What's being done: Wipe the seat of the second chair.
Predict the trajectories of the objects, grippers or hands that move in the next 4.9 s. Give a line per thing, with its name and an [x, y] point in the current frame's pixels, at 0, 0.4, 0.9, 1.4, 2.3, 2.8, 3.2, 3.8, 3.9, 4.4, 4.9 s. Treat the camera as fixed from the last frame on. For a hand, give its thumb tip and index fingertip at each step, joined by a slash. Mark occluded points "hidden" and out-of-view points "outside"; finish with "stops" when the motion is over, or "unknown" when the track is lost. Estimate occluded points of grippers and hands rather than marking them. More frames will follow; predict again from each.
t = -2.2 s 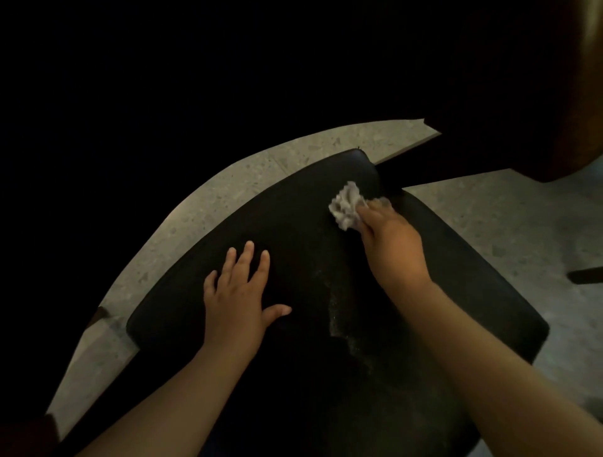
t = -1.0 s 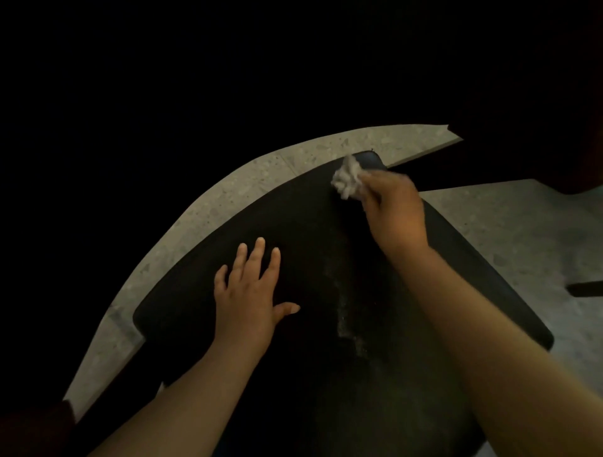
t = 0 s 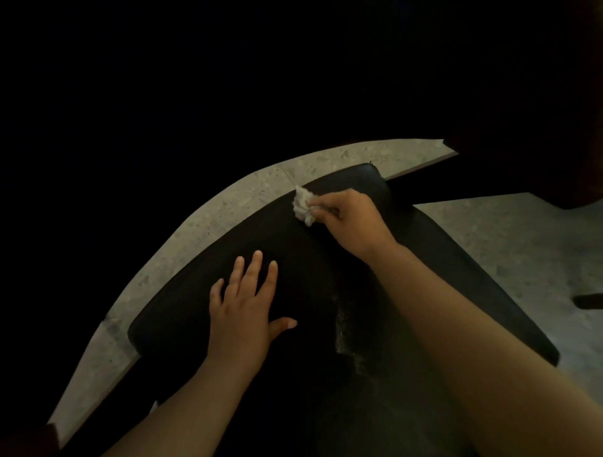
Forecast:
crumpled white tissue: [304, 204] [325, 200] [292, 189] [290, 185] [282, 262] [275, 242] [298, 226] [330, 219] [330, 240] [347, 195] [374, 198]
left hand: [295, 310]/[272, 251] [294, 311]/[273, 251] [294, 311]/[271, 251] [293, 311]/[271, 252] [256, 292]/[217, 252] [256, 291]/[216, 253] [257, 292]/[218, 254] [294, 296]/[274, 252] stops
right hand: [317, 209]/[309, 199] [334, 210]/[326, 201] [304, 184]/[297, 182] [305, 184]/[297, 172] [295, 266]/[277, 256] [288, 250]/[273, 239] [312, 231]/[300, 221] [343, 222]/[333, 210] [343, 249]/[330, 234] [357, 204]/[353, 188] [384, 207]/[380, 190]

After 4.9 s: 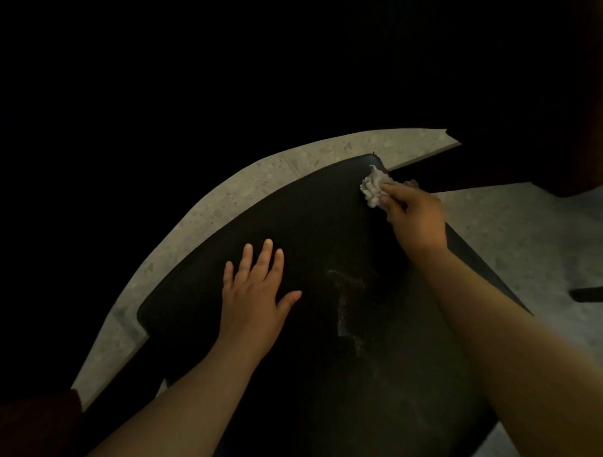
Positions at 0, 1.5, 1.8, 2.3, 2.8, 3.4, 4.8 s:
crumpled white tissue: [377, 188] [423, 203] [384, 252] [404, 233] [429, 240] [432, 262] [465, 260]
left hand: [297, 284]/[278, 241] [298, 287]/[279, 243] [298, 287]/[279, 243] [299, 286]/[279, 243] [302, 286]/[293, 244] [321, 305]/[307, 257] [321, 307]/[307, 259]
right hand: [387, 197]/[383, 181] [437, 212]/[432, 200] [399, 266]/[393, 245] [412, 248]/[411, 230] [438, 254]/[435, 238] [443, 275]/[437, 260] [480, 274]/[474, 257]

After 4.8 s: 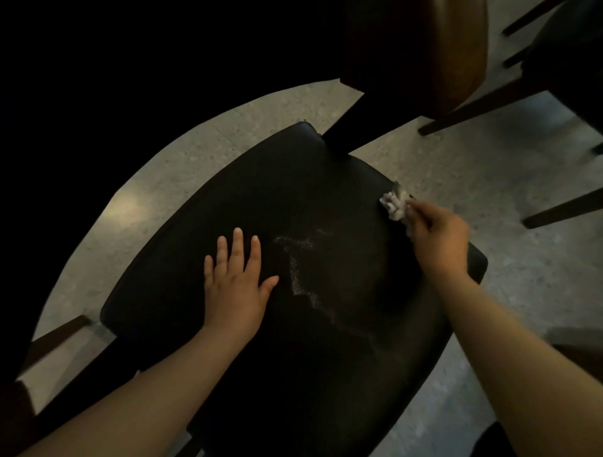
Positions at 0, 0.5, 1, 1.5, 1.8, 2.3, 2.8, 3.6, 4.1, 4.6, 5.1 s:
crumpled white tissue: [397, 203] [391, 197] [404, 236] [436, 238] [436, 218] [435, 224] [447, 224] [420, 272] [436, 260] [457, 253] [457, 259]
left hand: [274, 273]/[254, 231] [274, 272]/[252, 232] [285, 288]/[254, 241] [315, 335]/[267, 267] [314, 335]/[265, 267] [314, 335]/[267, 267] [329, 344]/[278, 274] [339, 359]/[286, 283] stops
right hand: [410, 211]/[405, 198] [408, 207]/[401, 193] [421, 245]/[414, 231] [452, 247]/[445, 233] [447, 228]/[444, 216] [451, 231]/[446, 217] [462, 235]/[457, 221] [432, 284]/[428, 265] [446, 274]/[441, 258] [462, 269]/[457, 254] [461, 277]/[459, 260]

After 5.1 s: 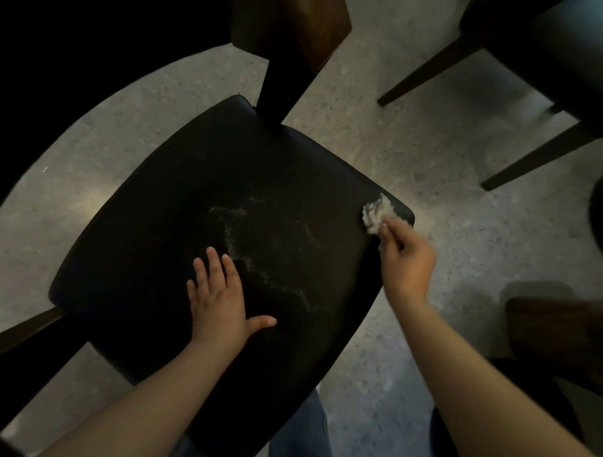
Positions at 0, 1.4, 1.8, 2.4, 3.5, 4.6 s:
crumpled white tissue: [379, 215] [253, 212] [235, 192] [206, 186] [220, 233] [208, 243]
left hand: [276, 316]/[222, 251] [244, 293]/[182, 239] [244, 293]/[180, 239] [227, 288]/[153, 247] [217, 296]/[155, 255] [188, 325]/[145, 288]
right hand: [382, 231]/[381, 216] [268, 210]/[254, 205] [250, 193]/[237, 186] [219, 181]/[208, 174] [235, 229]/[219, 225] [214, 264]/[210, 243]

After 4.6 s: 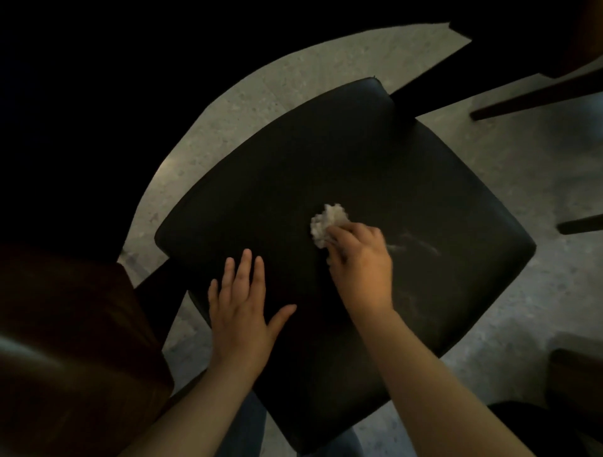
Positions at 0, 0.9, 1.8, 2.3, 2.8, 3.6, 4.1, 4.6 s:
crumpled white tissue: [329, 225] [363, 234] [375, 255] [404, 275] [414, 279] [367, 223] [382, 230] [421, 239]
left hand: [293, 301]/[255, 254] [288, 294]/[245, 252] [301, 305]/[266, 257] [310, 304]/[288, 255] [316, 303]/[294, 252] [320, 293]/[294, 234] stops
right hand: [331, 247]/[329, 225] [360, 255]/[362, 229] [368, 279]/[375, 253] [400, 290]/[410, 274] [410, 290]/[421, 276] [359, 243]/[368, 222] [371, 248]/[381, 228] [412, 253]/[424, 235]

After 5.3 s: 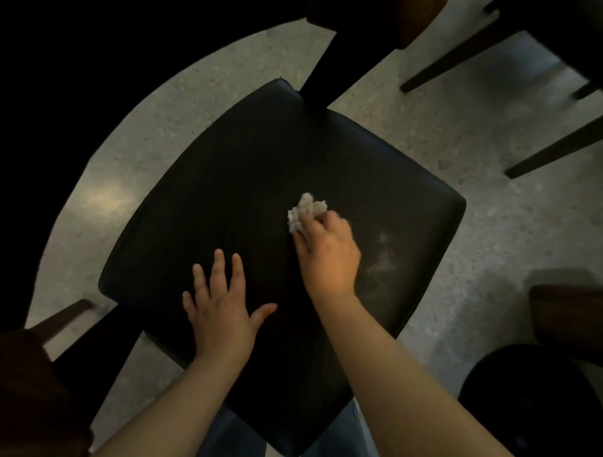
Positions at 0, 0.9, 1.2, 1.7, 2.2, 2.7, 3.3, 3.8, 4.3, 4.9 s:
crumpled white tissue: [306, 214] [372, 250] [328, 299] [344, 291] [390, 294] [358, 267] [384, 266] [398, 272] [363, 222] [368, 226]
left hand: [273, 299]/[234, 248] [274, 298]/[233, 249] [283, 304]/[263, 253] [293, 312]/[266, 257] [293, 312]/[267, 256] [308, 308]/[283, 244] stops
right hand: [299, 232]/[305, 207] [367, 267]/[378, 245] [324, 323]/[333, 297] [344, 312]/[351, 288] [384, 310]/[398, 289] [353, 285]/[363, 267] [377, 277]/[390, 262] [395, 285]/[403, 271] [356, 237]/[367, 220] [364, 240]/[374, 223]

